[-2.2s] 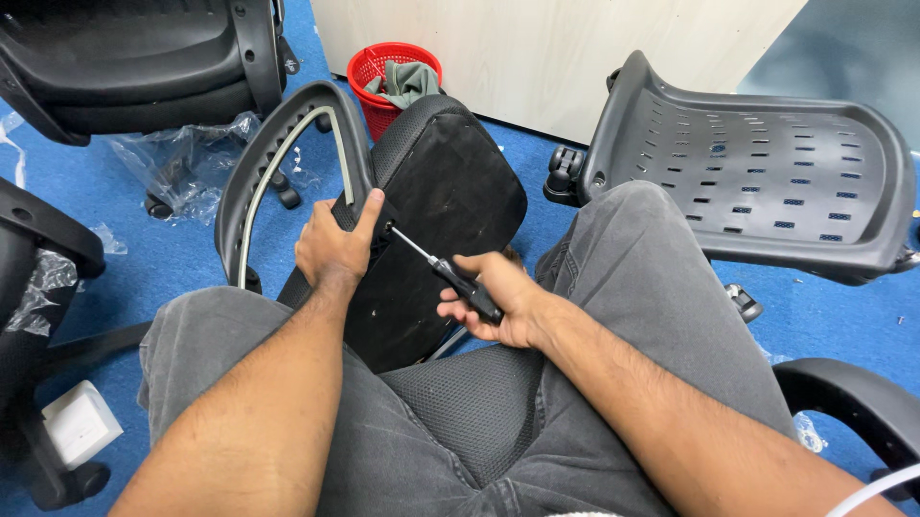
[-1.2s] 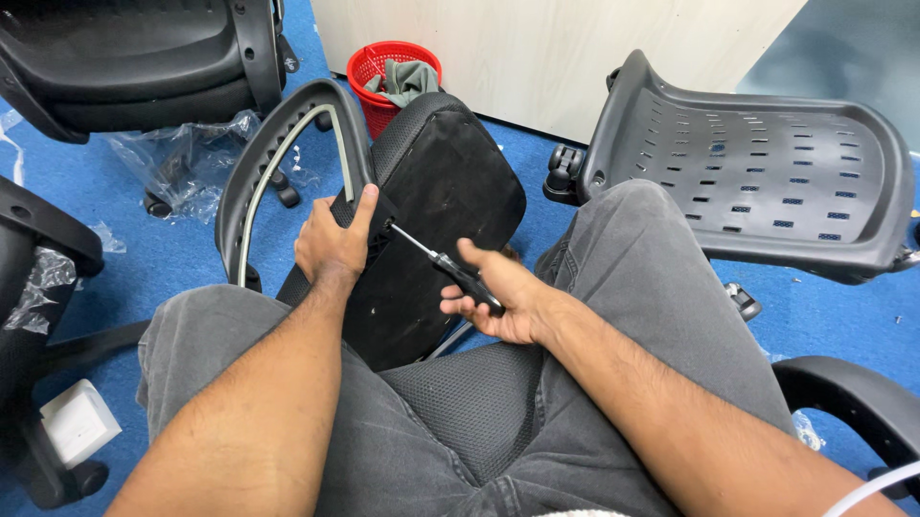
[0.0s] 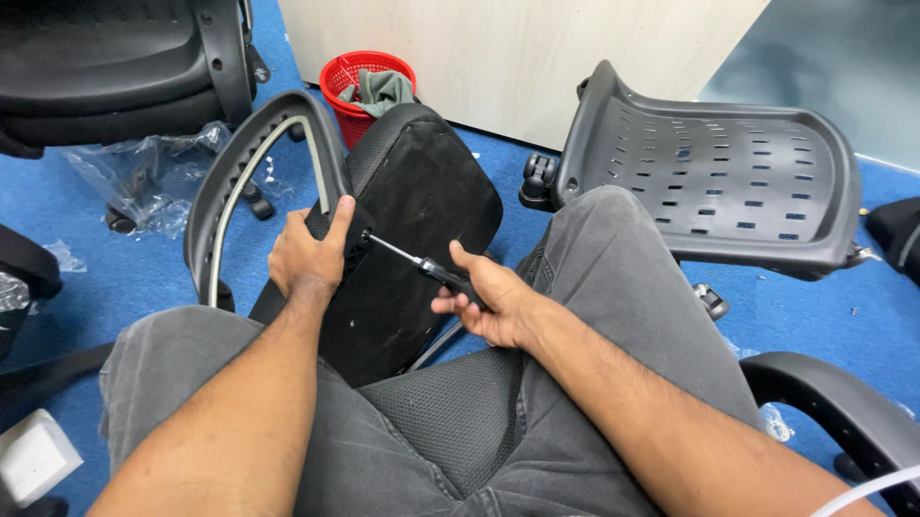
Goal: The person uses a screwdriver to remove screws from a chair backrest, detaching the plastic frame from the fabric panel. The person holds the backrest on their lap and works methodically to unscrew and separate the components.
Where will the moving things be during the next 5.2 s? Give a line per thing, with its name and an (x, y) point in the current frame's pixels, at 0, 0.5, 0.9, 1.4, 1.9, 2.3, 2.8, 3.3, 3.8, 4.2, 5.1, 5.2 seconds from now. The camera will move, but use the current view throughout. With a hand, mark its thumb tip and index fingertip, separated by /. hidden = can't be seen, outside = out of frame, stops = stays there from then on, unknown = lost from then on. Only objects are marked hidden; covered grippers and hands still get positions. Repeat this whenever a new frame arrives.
black-handled screwdriver: (434, 271) (429, 265) (424, 266) (426, 274) (427, 271) (425, 279) (440, 283) (468, 219) (402, 219) (390, 227) (393, 235) (394, 236)
black padded fabric chair panel: (402, 234) (402, 232) (396, 231) (405, 232) (402, 231) (401, 232) (405, 232) (397, 244) (401, 250) (409, 239) (420, 228) (421, 228)
left hand: (349, 204)/(312, 217) (348, 202)/(311, 216) (352, 191)/(309, 216) (361, 199)/(321, 206) (357, 196)/(323, 214) (350, 193)/(324, 210) (353, 194)/(325, 211) (360, 198)/(345, 214) (361, 221)/(352, 240) (364, 225)/(358, 240) stops
right hand: (455, 246)/(448, 289) (441, 267)/(447, 273) (442, 268)/(448, 290) (446, 266)/(431, 298) (432, 288)/(440, 283) (431, 304)/(435, 296) (457, 304)/(463, 312) (441, 232)/(434, 244) (383, 256)/(376, 240) (383, 266)/(372, 249) (386, 266)/(380, 264) (382, 268)/(377, 265)

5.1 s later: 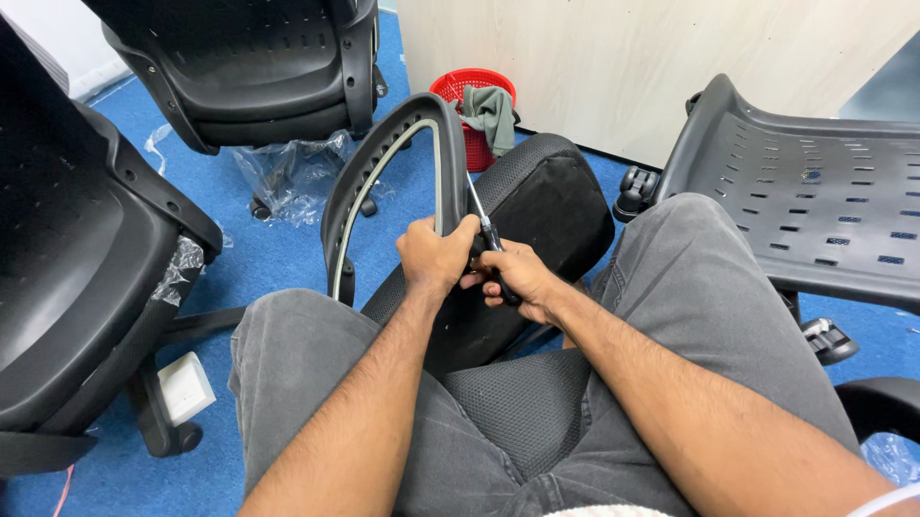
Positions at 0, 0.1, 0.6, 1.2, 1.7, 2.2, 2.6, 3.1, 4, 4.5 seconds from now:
black-handled screwdriver: (490, 236) (491, 236) (543, 214) (814, 182) (700, 199) (583, 210) (531, 296) (520, 301) (523, 262) (579, 198)
black plastic loop frame with grey trim: (375, 158) (376, 158) (375, 164) (420, 155) (441, 141) (428, 145) (432, 137) (436, 134) (427, 129) (469, 116)
black padded fabric chair panel: (517, 230) (518, 230) (484, 244) (513, 247) (520, 239) (496, 246) (512, 235) (517, 231) (486, 237) (511, 259)
left hand: (472, 220)/(464, 234) (472, 220)/(464, 234) (466, 207)/(426, 211) (522, 197)/(488, 196) (492, 262)/(438, 201) (462, 298)/(412, 233) (460, 294)/(430, 243) (500, 263)/(466, 227) (434, 202)/(380, 212) (500, 285)/(453, 244)
right hand: (481, 263)/(475, 261) (477, 264)/(472, 261) (528, 246)/(531, 259) (768, 191)/(769, 193) (668, 213)/(660, 218) (563, 229)/(559, 239) (511, 275)/(508, 284) (506, 271)/(508, 287) (510, 211)/(491, 246) (532, 185)/(524, 213)

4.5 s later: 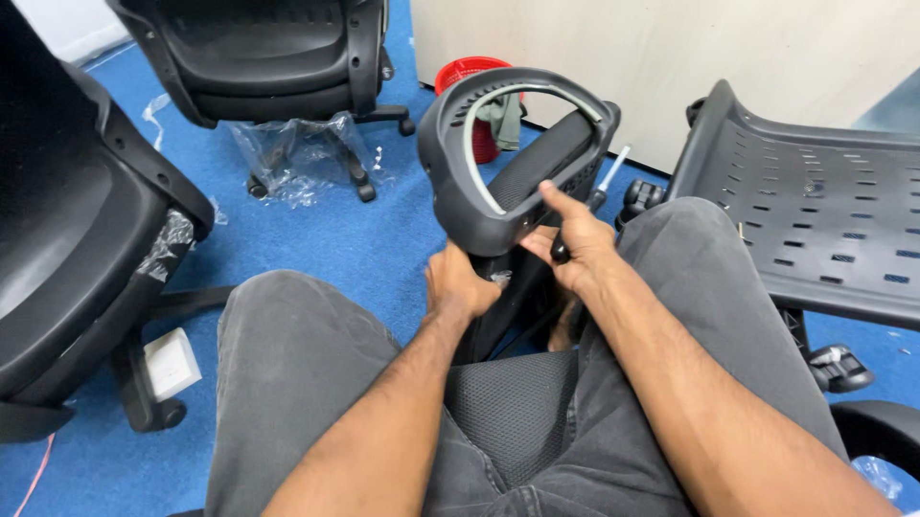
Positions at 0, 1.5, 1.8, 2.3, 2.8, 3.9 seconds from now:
black-handled screwdriver: (594, 200) (554, 223) (568, 242) (553, 240) (555, 239) (548, 253)
black plastic loop frame with grey trim: (486, 109) (502, 158) (497, 157) (489, 159) stops
black padded fabric chair panel: (520, 258) (486, 257) stops
left hand: (508, 284)/(462, 240) (463, 149)/(426, 181) (449, 143)/(415, 178) (438, 148)/(410, 178) (438, 147)/(412, 179) (448, 160)/(414, 189)
right hand: (547, 184)/(536, 212) (554, 240)/(555, 268) (593, 247)/(579, 268) (581, 242)/(572, 266) (582, 239)/(573, 263) (590, 245)/(565, 303)

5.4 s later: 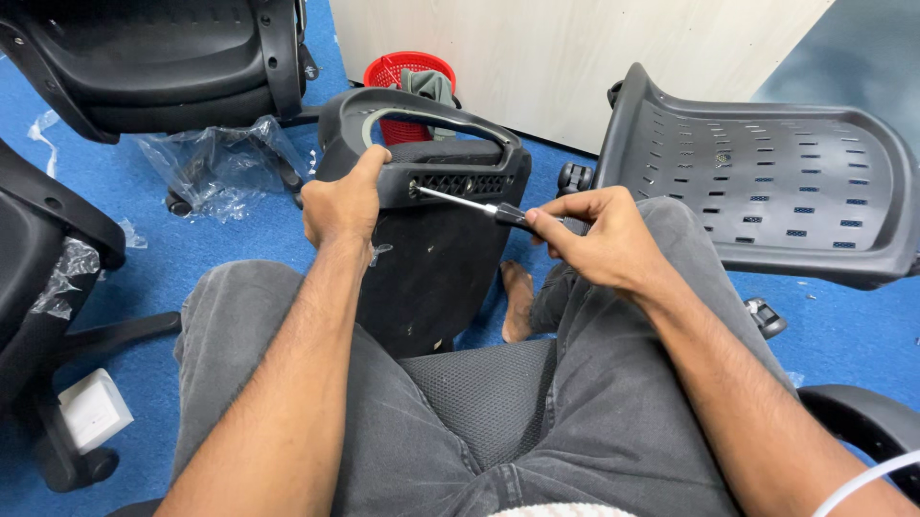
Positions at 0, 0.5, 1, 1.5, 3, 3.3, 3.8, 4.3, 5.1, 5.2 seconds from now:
black-handled screwdriver: (506, 214) (506, 212) (499, 210) (495, 208) (489, 207) (478, 218) (497, 214) (507, 203) (499, 227) (497, 226)
black plastic loop frame with grey trim: (421, 152) (422, 152) (418, 155) (413, 152) (399, 145) (392, 153) (403, 167) (396, 118) (405, 133) (405, 133)
left hand: (386, 155)/(360, 186) (384, 155)/(364, 190) (380, 155)/(364, 185) (376, 154)/(358, 187) (367, 151)/(337, 189) (358, 150)/(337, 193) (342, 134)/(345, 166) (361, 133)/(358, 144) stops
right hand: (534, 218)/(531, 230) (547, 201)/(534, 211) (552, 182)/(532, 196) (549, 190)/(531, 193) (532, 206)/(528, 181) (516, 211)/(508, 235) (530, 222)/(528, 215) (534, 222)/(530, 201) (528, 200)/(506, 266) (522, 220)/(516, 263)

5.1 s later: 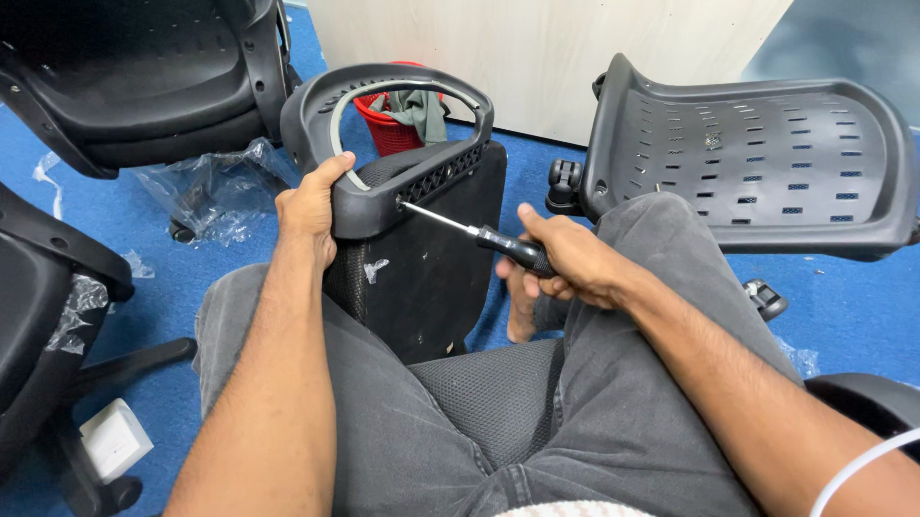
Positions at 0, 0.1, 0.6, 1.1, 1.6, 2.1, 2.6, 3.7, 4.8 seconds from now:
black-handled screwdriver: (486, 237) (486, 236) (489, 223) (487, 236) (496, 230) (492, 245) (496, 221) (491, 236) (495, 234)
black plastic loop frame with grey trim: (388, 152) (387, 152) (388, 155) (391, 158) (398, 159) (399, 161) (400, 161) (397, 166) (408, 159)
right hand: (512, 208)/(497, 275) (509, 227)/(507, 270) (506, 235)/(506, 212) (526, 223)/(515, 252) (521, 252)/(516, 221) (525, 225)/(507, 265) (521, 239)/(522, 213) (522, 260)/(512, 232) (521, 261)/(527, 231)

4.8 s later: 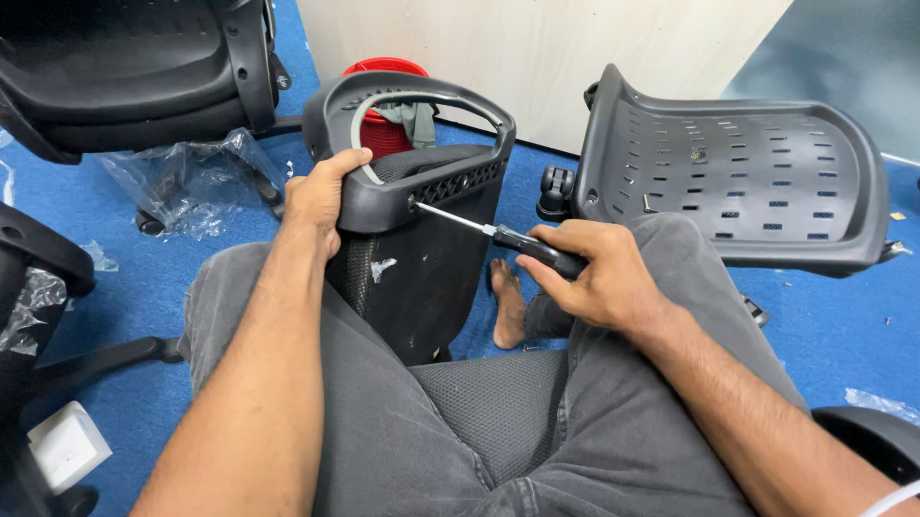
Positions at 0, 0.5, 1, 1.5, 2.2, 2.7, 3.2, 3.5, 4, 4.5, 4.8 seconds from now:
black-handled screwdriver: (503, 236) (504, 242) (492, 253) (505, 241) (501, 236) (496, 243) (491, 219) (491, 236) (499, 223) (497, 246) (494, 228)
right hand: (529, 264)/(535, 233) (567, 228)/(531, 259) (537, 255)/(521, 283) (528, 264)/(541, 238) (537, 240)/(537, 237) (527, 234)/(517, 271) (518, 224)/(532, 201) (533, 221)/(509, 269) (524, 231)/(529, 209) (516, 235)/(506, 271) (522, 239)/(528, 221)

